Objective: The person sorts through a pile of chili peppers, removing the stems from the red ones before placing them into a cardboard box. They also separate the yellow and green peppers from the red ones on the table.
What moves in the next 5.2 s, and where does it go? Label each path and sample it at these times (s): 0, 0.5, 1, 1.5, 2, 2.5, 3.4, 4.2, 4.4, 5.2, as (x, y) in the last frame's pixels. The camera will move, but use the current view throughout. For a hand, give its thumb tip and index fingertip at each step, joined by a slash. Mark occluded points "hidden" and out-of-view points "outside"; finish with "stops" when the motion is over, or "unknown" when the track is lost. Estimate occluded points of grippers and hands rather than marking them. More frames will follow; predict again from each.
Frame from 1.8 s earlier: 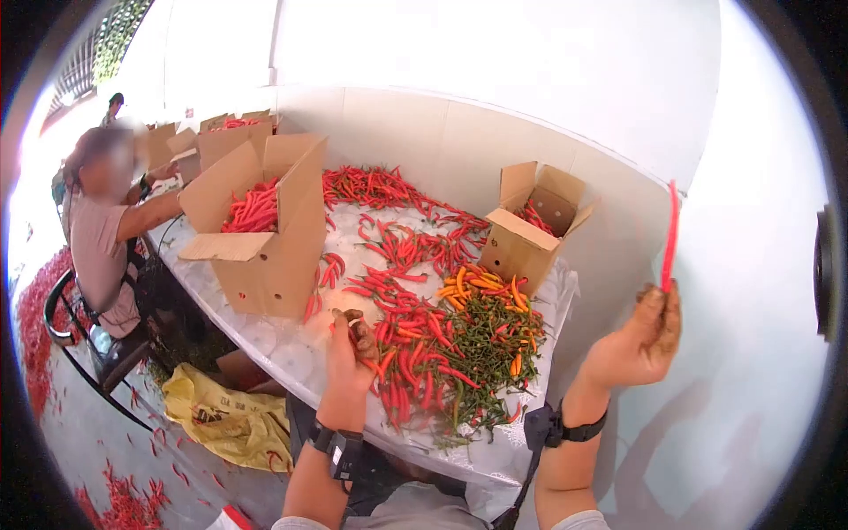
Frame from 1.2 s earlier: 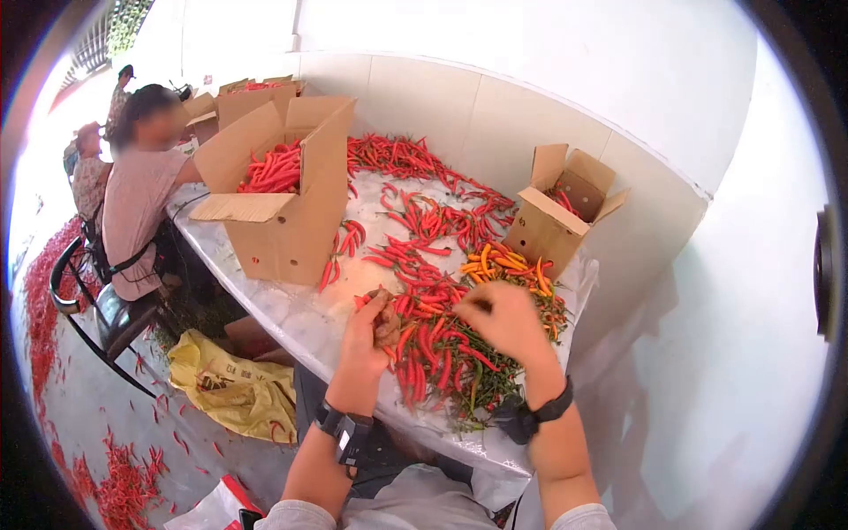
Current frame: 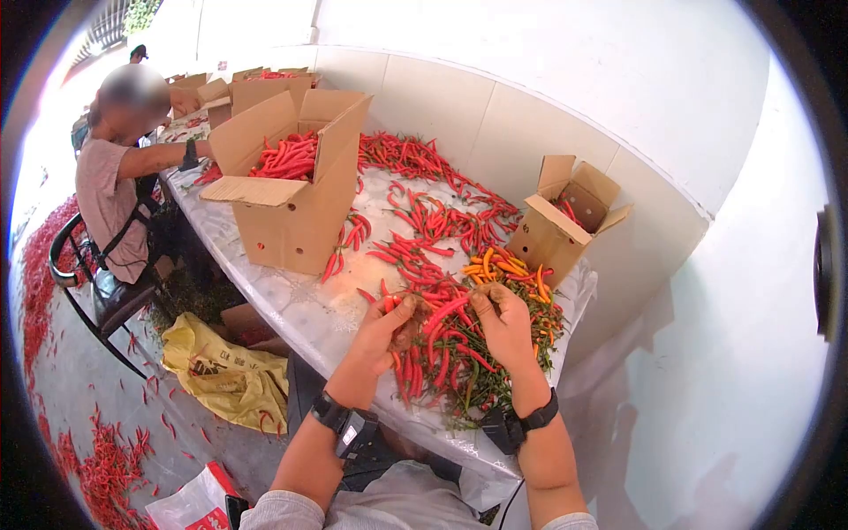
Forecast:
curved red chili pepper: (447, 310) (490, 311) (514, 305) (457, 299) (418, 333) (435, 335) (427, 336) (414, 347) (391, 325) hidden
handful of red chili peppers: (388, 310) (388, 309) (390, 309) (392, 309) (392, 311) (406, 320) (401, 319) (400, 317) (390, 321) (392, 310)
left hand: (411, 298)/(424, 305) (406, 297)/(415, 304) (406, 296)/(416, 307) (421, 305)/(424, 302) (415, 307)/(422, 305) (435, 327)/(435, 318) (425, 316)/(431, 313) (424, 316)/(431, 312) (391, 298)/(404, 305) (414, 305)/(414, 304)
right hand: (474, 294)/(477, 294) (509, 297)/(514, 304) (538, 290)/(549, 301) (485, 283)/(481, 308) (437, 324)/(435, 330) (458, 310)/(456, 307) (452, 308)/(456, 304) (468, 292)/(463, 301) (501, 289)/(505, 289) (457, 311)/(460, 306)

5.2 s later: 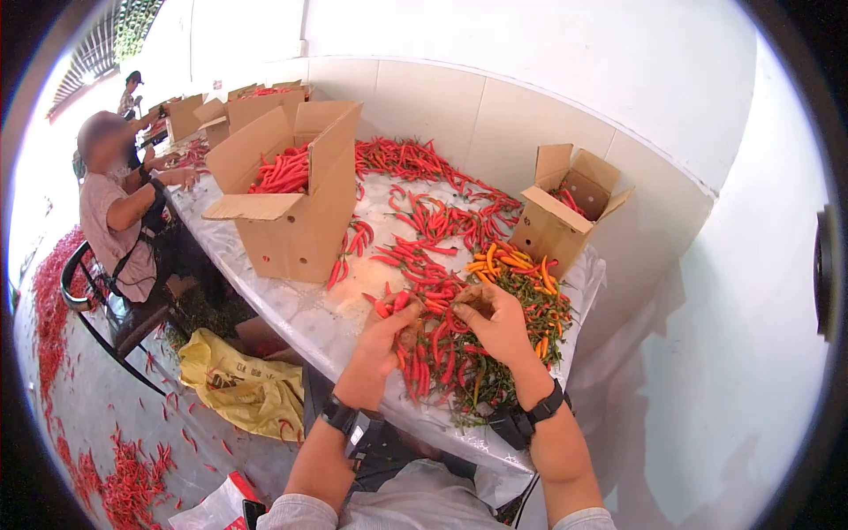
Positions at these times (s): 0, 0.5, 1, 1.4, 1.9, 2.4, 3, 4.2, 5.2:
handful of red chili peppers: (394, 311) (408, 318) (416, 320) (399, 321) (392, 316) (409, 319) (413, 320) (393, 320) (399, 313)
left hand: (414, 305)/(415, 303) (439, 325)/(437, 307) (445, 329)/(443, 314) (403, 305)/(409, 300) (404, 305)/(404, 302) (434, 317)/(435, 311) (440, 330)/(440, 313) (393, 298)/(404, 293) (418, 312)/(418, 300)
right hand: (458, 308)/(461, 303) (445, 313)/(448, 312) (450, 309)/(451, 314) (497, 297)/(504, 287) (467, 335)/(468, 325) (452, 312)/(455, 301) (450, 311)/(456, 312) (480, 304)/(482, 290) (457, 313)/(460, 304)

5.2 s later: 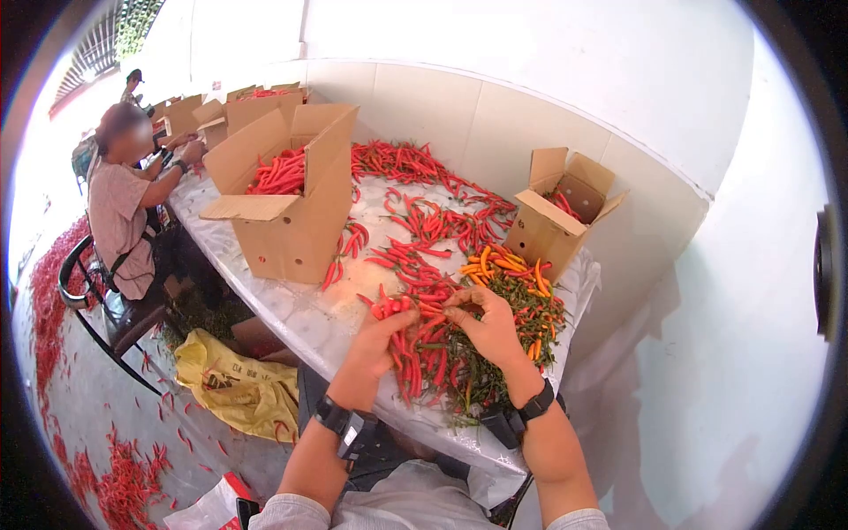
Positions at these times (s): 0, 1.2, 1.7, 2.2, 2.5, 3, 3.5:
handful of red chili peppers: (392, 314) (410, 322) (408, 322) (408, 321) (408, 322) (386, 319) (381, 316)
left hand: (411, 313)/(411, 302) (437, 331)/(435, 312) (435, 329)/(433, 313) (434, 330)/(436, 312) (433, 328)/(436, 312) (398, 310)/(403, 302) (391, 301)/(394, 303)
right hand: (449, 314)/(453, 305) (446, 310)/(457, 308) (443, 305)/(451, 306) (447, 300)/(444, 301) (448, 300)/(444, 301) (502, 283)/(505, 273) (450, 316)/(452, 310)

